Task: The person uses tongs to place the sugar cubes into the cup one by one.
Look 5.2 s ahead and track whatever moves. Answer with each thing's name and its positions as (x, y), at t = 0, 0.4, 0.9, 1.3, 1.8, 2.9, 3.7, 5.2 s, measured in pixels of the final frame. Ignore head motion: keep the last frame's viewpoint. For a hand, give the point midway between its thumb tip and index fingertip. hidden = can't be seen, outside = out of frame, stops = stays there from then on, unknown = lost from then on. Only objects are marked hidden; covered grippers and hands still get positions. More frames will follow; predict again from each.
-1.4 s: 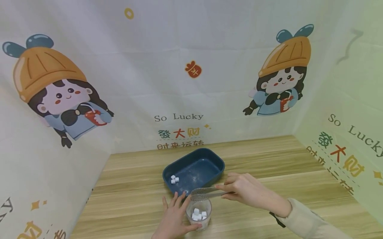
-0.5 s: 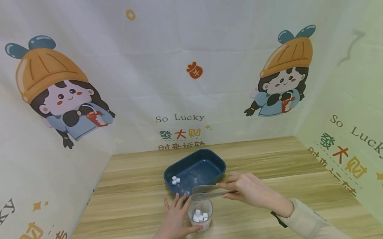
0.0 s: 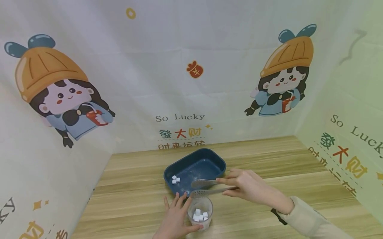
metal tongs: (213, 187) (211, 177) (209, 167) (207, 160) (204, 153) (194, 157) (190, 163) (187, 177)
right hand: (213, 183) (212, 175) (209, 165) (205, 158) (202, 152) (193, 156) (187, 161) (190, 174)

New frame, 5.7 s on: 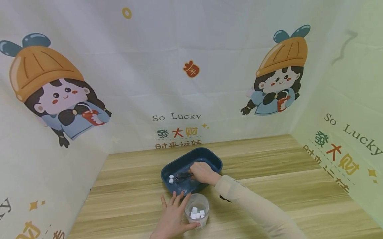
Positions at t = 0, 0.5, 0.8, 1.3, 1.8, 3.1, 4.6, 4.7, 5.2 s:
metal tongs: (185, 175) (187, 173) (188, 169) (190, 161) (194, 156) (210, 161) (215, 195) stops
white sugar cube: (176, 179) (177, 177) (178, 171) (176, 163) (177, 156) (186, 161) (194, 200) (195, 210) hidden
right hand: (187, 173) (187, 171) (187, 167) (188, 160) (191, 154) (212, 161) (213, 189) stops

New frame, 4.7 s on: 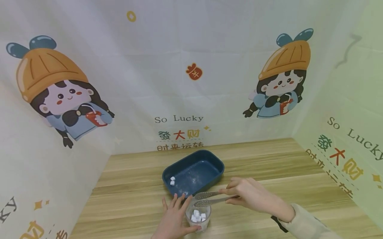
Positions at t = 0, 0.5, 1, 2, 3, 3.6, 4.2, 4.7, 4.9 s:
metal tongs: (216, 197) (217, 197) (218, 194) (213, 173) (199, 154) (189, 148) (185, 159) (185, 167) (186, 170)
right hand: (215, 191) (215, 191) (216, 189) (212, 172) (196, 154) (188, 148) (183, 157) (184, 165) (185, 168)

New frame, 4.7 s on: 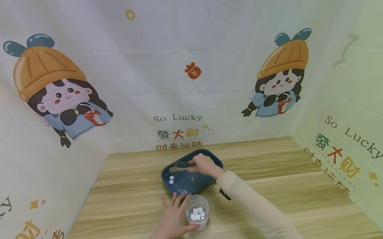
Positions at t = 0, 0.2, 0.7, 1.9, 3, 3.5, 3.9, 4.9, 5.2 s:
metal tongs: (184, 167) (185, 169) (182, 175) (180, 176) (192, 166) (198, 159) (202, 157) (212, 188) (213, 196)
white sugar cube: (171, 182) (171, 182) (171, 182) (171, 181) (179, 168) (179, 159) (181, 156) (188, 190) (189, 200)
right hand: (183, 164) (184, 167) (182, 172) (181, 172) (191, 164) (196, 158) (202, 156) (213, 184) (212, 191)

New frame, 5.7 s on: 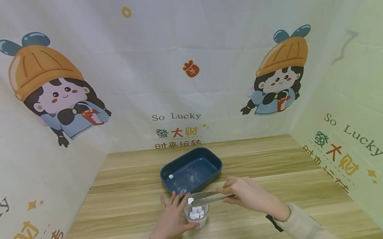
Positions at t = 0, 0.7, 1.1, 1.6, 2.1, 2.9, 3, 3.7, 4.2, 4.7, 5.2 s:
metal tongs: (214, 196) (214, 195) (214, 190) (213, 185) (209, 174) (200, 154) (199, 154) (195, 154) (190, 161) (184, 168) (180, 171)
white sugar cube: (191, 200) (194, 209) stops
right hand: (212, 191) (212, 189) (212, 186) (211, 180) (208, 170) (197, 152) (196, 152) (191, 153) (187, 159) (184, 165) (181, 168)

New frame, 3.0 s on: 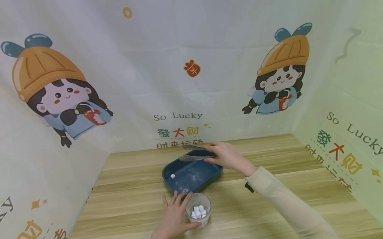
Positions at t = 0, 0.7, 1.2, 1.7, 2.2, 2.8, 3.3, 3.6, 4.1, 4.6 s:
metal tongs: (200, 153) (196, 154) (191, 160) (186, 168) (182, 171) (180, 171) (181, 170) (182, 168) (183, 166) (184, 161)
white sugar cube: (173, 176) (173, 176) (173, 176) (173, 176) (173, 176) (173, 175) (174, 174) (174, 173) (173, 171) (171, 164)
right hand: (198, 152) (193, 152) (189, 158) (185, 164) (182, 168) (181, 168) (182, 167) (182, 166) (182, 164) (182, 159)

